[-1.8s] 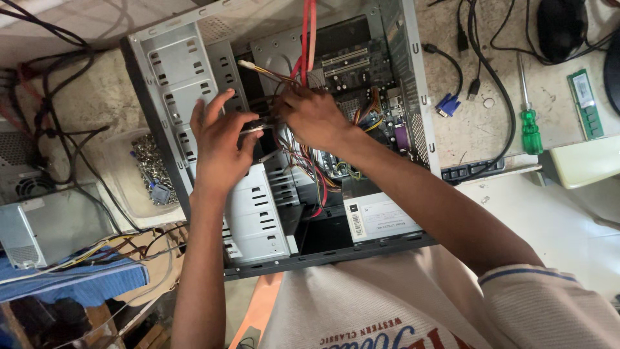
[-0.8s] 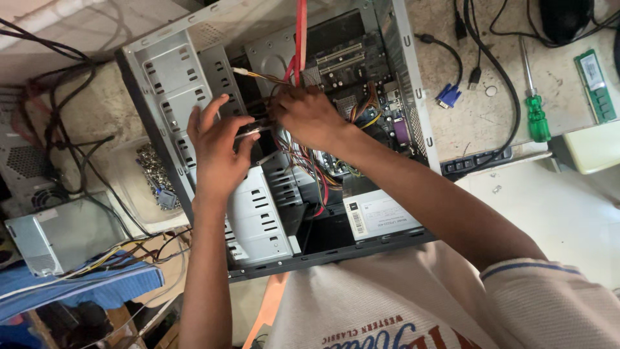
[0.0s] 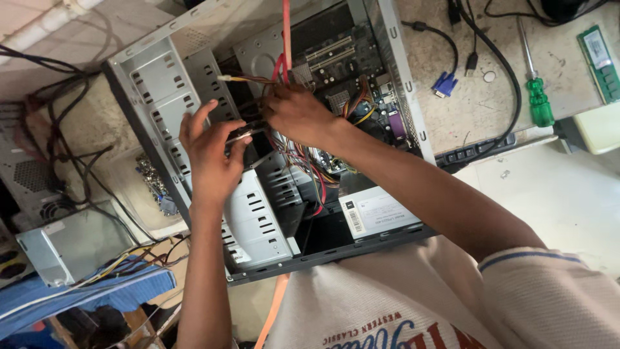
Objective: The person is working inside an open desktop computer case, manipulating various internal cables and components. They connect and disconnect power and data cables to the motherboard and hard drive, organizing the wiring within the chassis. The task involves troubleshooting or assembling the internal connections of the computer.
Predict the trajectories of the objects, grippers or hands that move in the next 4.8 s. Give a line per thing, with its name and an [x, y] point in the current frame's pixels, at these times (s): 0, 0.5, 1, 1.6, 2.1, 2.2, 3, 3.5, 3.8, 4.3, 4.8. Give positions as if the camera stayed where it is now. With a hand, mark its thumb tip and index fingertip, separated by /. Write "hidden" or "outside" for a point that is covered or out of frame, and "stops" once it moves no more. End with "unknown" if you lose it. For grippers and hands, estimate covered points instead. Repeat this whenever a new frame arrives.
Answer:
red SATA data cable: [287, 41] [286, 44] [289, 41] [295, 36] [290, 37] [288, 37] [285, 38] [288, 38] [291, 42] [289, 49] [274, 57]
left hand: [250, 138]/[243, 125] [250, 139]/[244, 127] [261, 129]/[249, 118] [264, 116]/[259, 113] [260, 137]/[250, 124] [260, 137]/[250, 124] [259, 135]/[250, 126] [260, 136]/[251, 125] [261, 136]/[252, 126] [260, 137]/[248, 127] [251, 125]/[243, 120]
right hand: [277, 122]/[272, 114] [275, 120]/[267, 111] [274, 108]/[256, 90] [275, 110]/[270, 101] [279, 117]/[275, 107] [278, 117]/[275, 107] [283, 120]/[275, 105] [282, 119]/[271, 109] [278, 118]/[271, 110] [281, 115]/[265, 106] [321, 191]/[311, 191]

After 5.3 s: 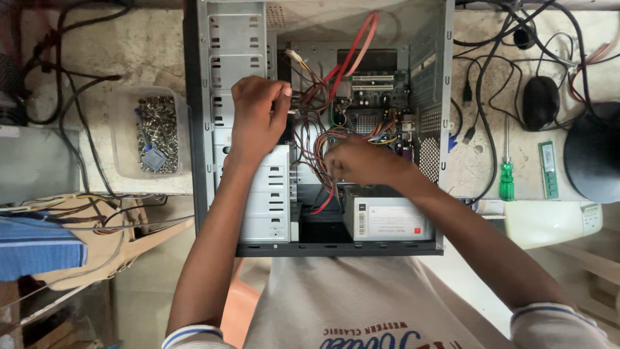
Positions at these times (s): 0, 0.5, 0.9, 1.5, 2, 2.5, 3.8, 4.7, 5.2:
red SATA data cable: [351, 53] [359, 53] [359, 50] [358, 73] [370, 56] [367, 55] [388, 51] [376, 53] [375, 53]
left hand: [289, 93]/[287, 93] [287, 92]/[287, 88] [286, 93]/[285, 90] [315, 111]/[309, 105] [298, 123]/[294, 99] [297, 123]/[293, 109] [298, 124]/[289, 112] stops
right hand: [335, 175]/[336, 175] [348, 103]/[337, 92] [338, 93]/[336, 88] [343, 85]/[343, 85] [331, 112]/[323, 97] [322, 118]/[315, 107] [327, 108]/[325, 95] [327, 116]/[318, 100] [325, 120]/[318, 103]

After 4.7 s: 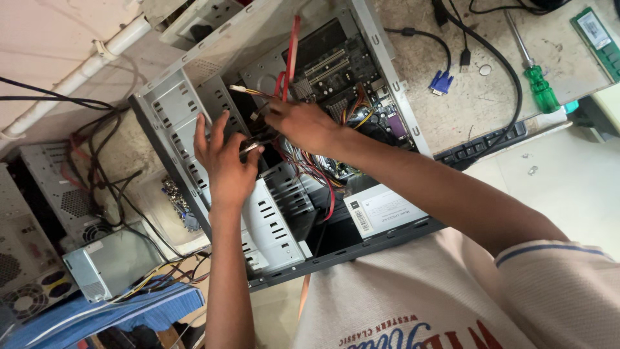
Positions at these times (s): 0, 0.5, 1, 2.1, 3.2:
red SATA data cable: [291, 58] [290, 59] [289, 57] [280, 40] [278, 47]
right hand: [289, 129]/[272, 119] [289, 133]/[274, 121] [287, 133]/[271, 118] [263, 133]/[260, 121] [280, 135]/[263, 118]

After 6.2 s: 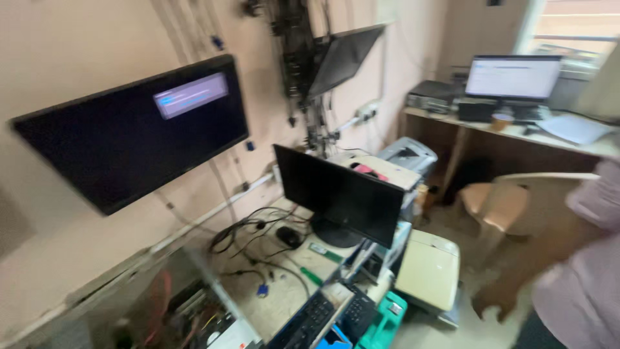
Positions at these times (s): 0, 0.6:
left hand: outside/[149, 339] outside
right hand: [347, 339]/[343, 311] outside

